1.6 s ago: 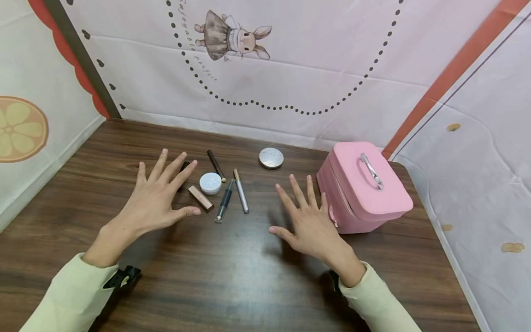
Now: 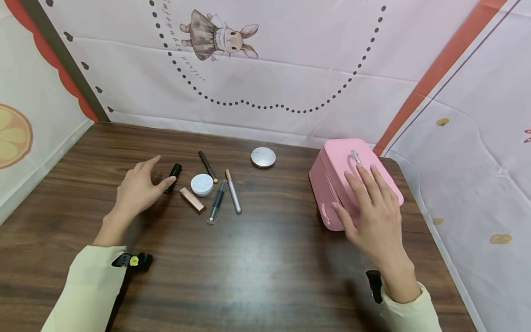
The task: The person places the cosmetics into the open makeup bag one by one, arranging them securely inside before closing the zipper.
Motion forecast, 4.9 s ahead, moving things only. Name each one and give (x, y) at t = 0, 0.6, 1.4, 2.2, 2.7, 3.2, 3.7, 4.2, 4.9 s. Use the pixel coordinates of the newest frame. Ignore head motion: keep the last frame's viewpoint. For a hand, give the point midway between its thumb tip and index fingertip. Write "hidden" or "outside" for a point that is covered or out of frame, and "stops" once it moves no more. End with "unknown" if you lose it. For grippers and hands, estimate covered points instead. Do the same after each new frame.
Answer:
pink makeup bag: (350, 183) (350, 182) (327, 182) (316, 184) (316, 185) (328, 182) (333, 184) stops
black cosmetic tube: (173, 177) (173, 177) (175, 176) (175, 175) (176, 177) (175, 177) (176, 176) (177, 170) (214, 163)
left hand: (162, 166) (163, 172) (167, 175) (169, 179) (168, 180) (168, 180) (168, 179) (170, 174) (207, 165)
right hand: (338, 189) (342, 188) (315, 186) (308, 180) (353, 162) (395, 156) (391, 164) stops

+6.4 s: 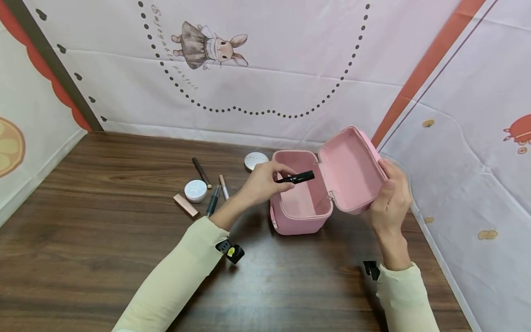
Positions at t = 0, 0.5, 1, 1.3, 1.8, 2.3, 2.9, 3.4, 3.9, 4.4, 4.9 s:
black cosmetic tube: (299, 178) (310, 192) (313, 197) (313, 204) (314, 211) hidden hidden hidden hidden hidden hidden
left hand: (291, 180) (303, 195) (303, 202) (303, 210) (303, 214) (297, 211) (303, 214) (308, 211) (295, 202) (255, 190) (220, 175)

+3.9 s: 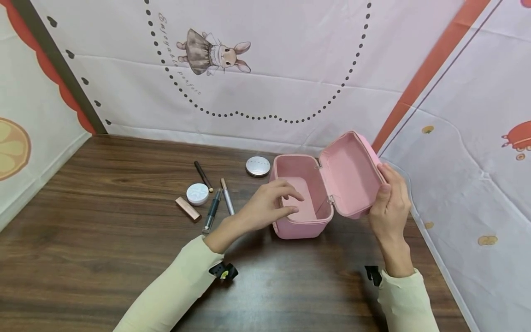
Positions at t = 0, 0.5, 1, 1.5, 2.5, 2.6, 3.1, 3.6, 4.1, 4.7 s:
left hand: (296, 206) (257, 193) (222, 178) (206, 182) (201, 194) stops

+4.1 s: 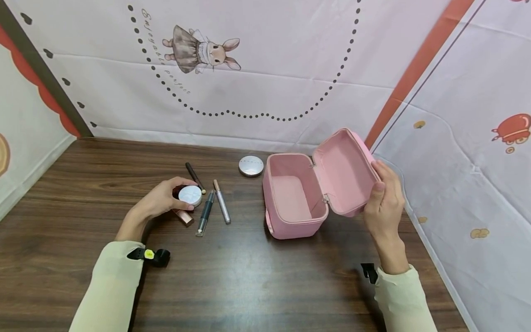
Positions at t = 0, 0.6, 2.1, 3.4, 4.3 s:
small round white-lidded jar: (190, 196) (190, 196) (218, 181) (268, 173) (297, 186)
left hand: (190, 197) (190, 197) (218, 182) (270, 176) (297, 188)

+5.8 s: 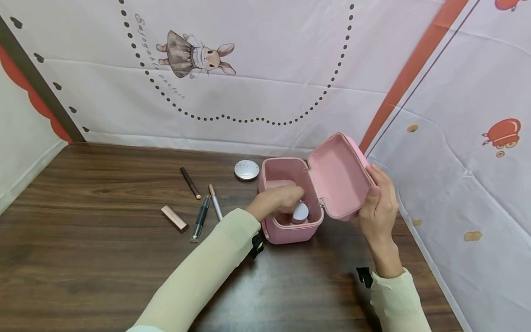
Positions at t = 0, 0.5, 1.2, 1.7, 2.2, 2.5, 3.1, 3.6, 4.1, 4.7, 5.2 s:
left hand: (291, 207) (293, 205) (301, 196) (294, 182) (268, 152) (250, 148) (248, 161) (246, 165) (243, 166) (244, 170) (244, 172)

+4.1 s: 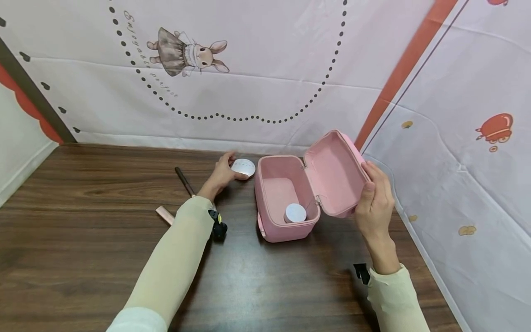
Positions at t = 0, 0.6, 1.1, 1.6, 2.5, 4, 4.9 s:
round silver compact: (243, 168) (244, 169) (243, 170) (241, 158) (260, 157) (285, 186) (284, 193)
left hand: (239, 165) (240, 169) (240, 171) (239, 161) (255, 158) (280, 187) (279, 192)

